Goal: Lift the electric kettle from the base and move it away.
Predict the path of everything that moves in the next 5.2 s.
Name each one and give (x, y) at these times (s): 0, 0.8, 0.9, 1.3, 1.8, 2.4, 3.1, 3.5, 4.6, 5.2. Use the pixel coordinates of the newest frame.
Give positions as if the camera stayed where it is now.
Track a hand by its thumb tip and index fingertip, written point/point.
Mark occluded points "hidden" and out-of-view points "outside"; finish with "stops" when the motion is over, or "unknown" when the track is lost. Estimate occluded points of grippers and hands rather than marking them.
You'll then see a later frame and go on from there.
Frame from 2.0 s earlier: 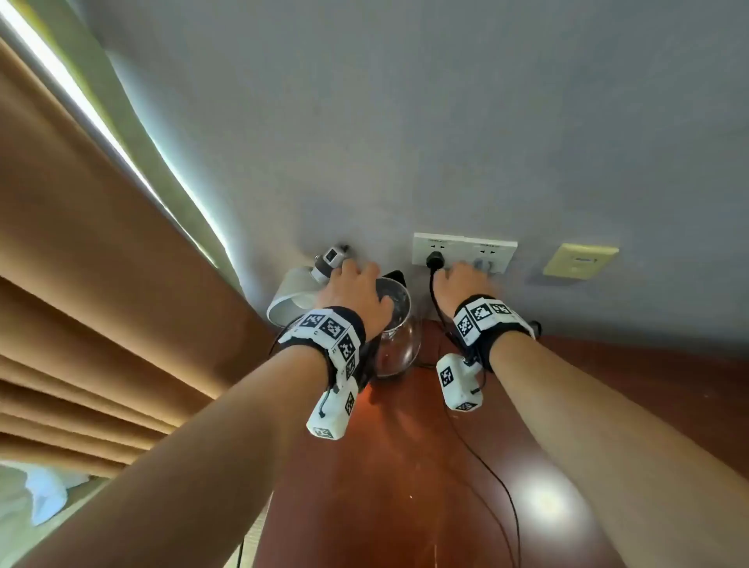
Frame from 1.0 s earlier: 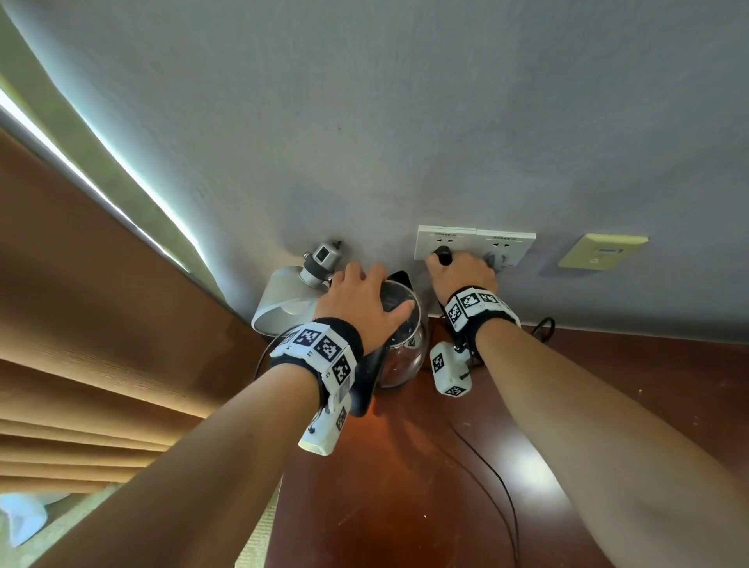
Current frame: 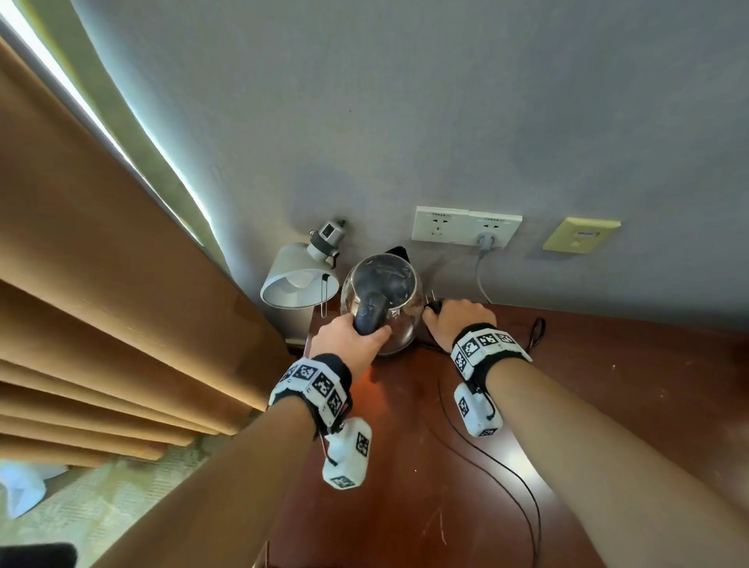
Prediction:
steel electric kettle with black handle: (383, 301) (364, 308) (354, 324) (318, 388) (328, 415) (335, 407) stops
round black kettle base with cord: hidden hidden hidden (393, 319) (393, 319) (393, 319) (405, 353) (409, 366) (489, 353) (683, 418)
left hand: (394, 326)/(370, 334) (362, 347)/(353, 342) (353, 364)/(344, 359) (309, 430)/(301, 424) (326, 459)/(309, 457) (432, 377)/(421, 358) (418, 340)/(392, 334) (420, 344)/(385, 349) (510, 349)/(493, 354) outside
right hand: (428, 307)/(446, 318) (417, 323)/(440, 333) (410, 330)/(433, 338) (392, 350)/(415, 355) (399, 365)/(420, 372) (473, 375)/(479, 370) (454, 336)/(462, 335) (453, 344)/(462, 332) (560, 338)/(563, 327) outside

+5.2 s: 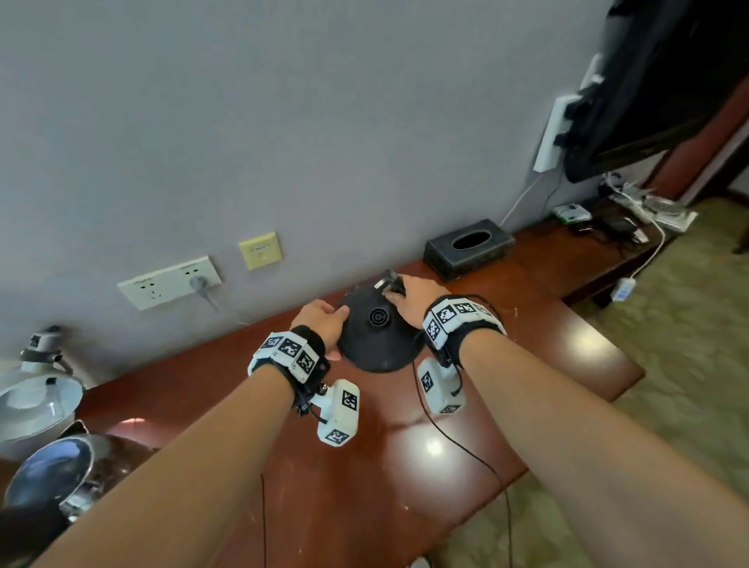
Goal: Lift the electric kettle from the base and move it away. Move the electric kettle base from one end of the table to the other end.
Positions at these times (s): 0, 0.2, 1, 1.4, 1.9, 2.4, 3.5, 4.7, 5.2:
round black kettle base with cord: (379, 327) (437, 327) (670, 319) (695, 290) (670, 263) (645, 231) (542, 264) (560, 243) (560, 243)
left hand: (349, 305)/(340, 313) (421, 302)/(409, 309) (687, 287)/(674, 293) (702, 256)/(685, 263) (672, 237)/(651, 240) (641, 213)/(627, 219) (535, 255)/(525, 262) (541, 228)/(524, 232) (576, 207)/(552, 210)
right hand: (387, 292)/(394, 283) (460, 296)/(463, 288) (724, 293)/(717, 295) (736, 262)/(733, 268) (702, 236)/(698, 240) (665, 205)/(657, 207) (543, 248)/(535, 246) (549, 227)/(535, 221) (582, 209)/(564, 201)

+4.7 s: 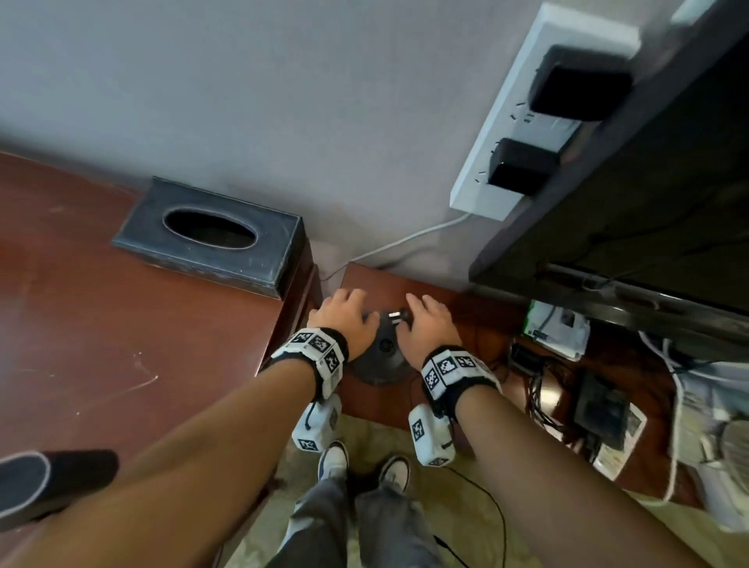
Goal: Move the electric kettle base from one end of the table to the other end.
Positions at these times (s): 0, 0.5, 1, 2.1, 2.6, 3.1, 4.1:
left hand: (376, 311)/(363, 294) (319, 335)/(299, 297) outside unknown
right hand: (403, 321)/(412, 292) (365, 349)/(374, 302) (36, 448)/(61, 357) outside outside outside outside

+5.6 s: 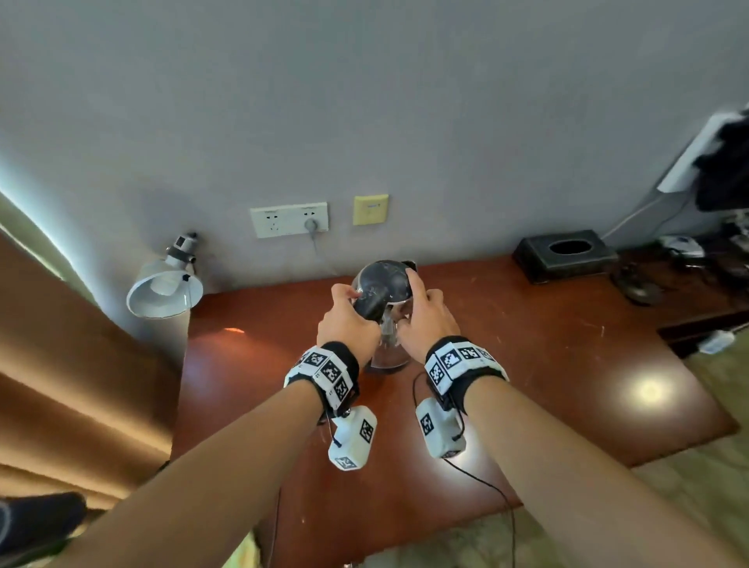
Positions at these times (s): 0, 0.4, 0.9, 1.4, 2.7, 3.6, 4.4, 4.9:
steel electric kettle with black handle: (385, 308) (520, 336) (727, 372) outside (739, 266) (665, 250) (666, 256) (668, 260)
left hand: (370, 325)/(360, 297) (515, 351)/(507, 321) (734, 390)/(734, 352) outside outside/(743, 255) (681, 257)/(669, 246) (682, 270)/(672, 261) (688, 279)/(676, 271)
right hand: (402, 318)/(410, 270) (539, 351)/(555, 301) outside outside outside/(742, 244) (681, 254)/(665, 234) (686, 260)/(670, 240) (689, 262)/(670, 242)

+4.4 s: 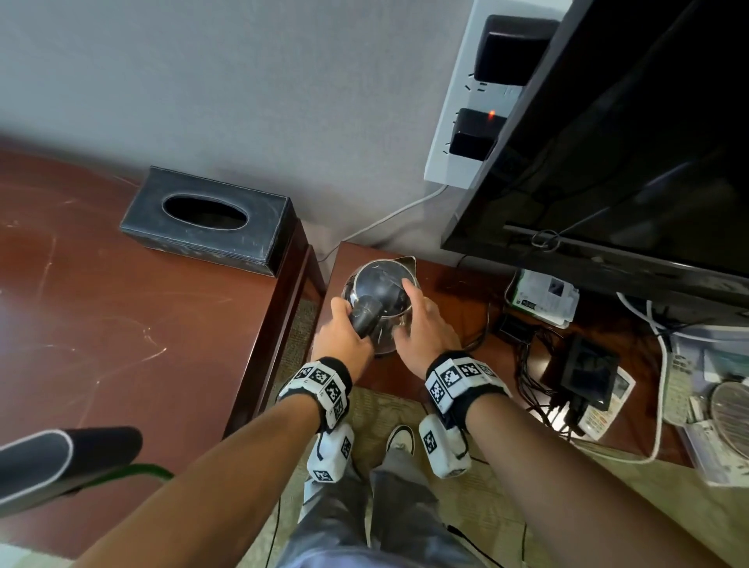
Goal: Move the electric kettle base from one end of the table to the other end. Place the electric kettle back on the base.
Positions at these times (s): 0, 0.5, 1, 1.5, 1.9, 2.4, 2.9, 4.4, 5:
left hand: (366, 335)/(354, 315) (359, 354)/(343, 333) (364, 355)/(350, 335) (368, 356)/(350, 336) (345, 322)/(330, 301) (202, 311)/(171, 272) outside (94, 203)/(97, 184) (180, 199)/(171, 158)
right hand: (399, 325)/(406, 279) (394, 329)/(393, 283) (395, 334)/(400, 286) (394, 335)/(401, 285) (377, 325)/(380, 271) (275, 318)/(268, 259) outside (194, 226)/(220, 206) (245, 222)/(271, 187)

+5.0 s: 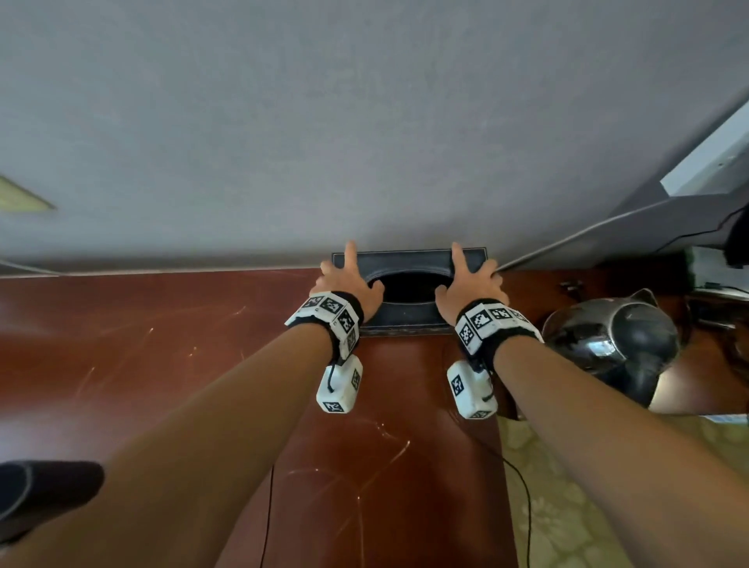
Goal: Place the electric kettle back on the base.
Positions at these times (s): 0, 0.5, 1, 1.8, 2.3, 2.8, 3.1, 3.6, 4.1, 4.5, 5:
black leather tissue box: (408, 289) (408, 290) (411, 318) (501, 372) (663, 483) outside outside outside (726, 412) (707, 398) (693, 393)
left hand: (377, 281)/(349, 239) (373, 282)/(355, 249) (372, 313)/(357, 276) (463, 364)/(443, 308) (640, 482)/(612, 415) outside outside outside/(729, 377) (715, 409)/(679, 378) (694, 396)/(660, 371) (681, 387)/(646, 361)
right hand: (443, 285)/(458, 242) (452, 285)/(456, 248) (468, 331)/(464, 273) (582, 402)/(594, 333) outside outside outside outside outside outside (748, 383)/(746, 352)

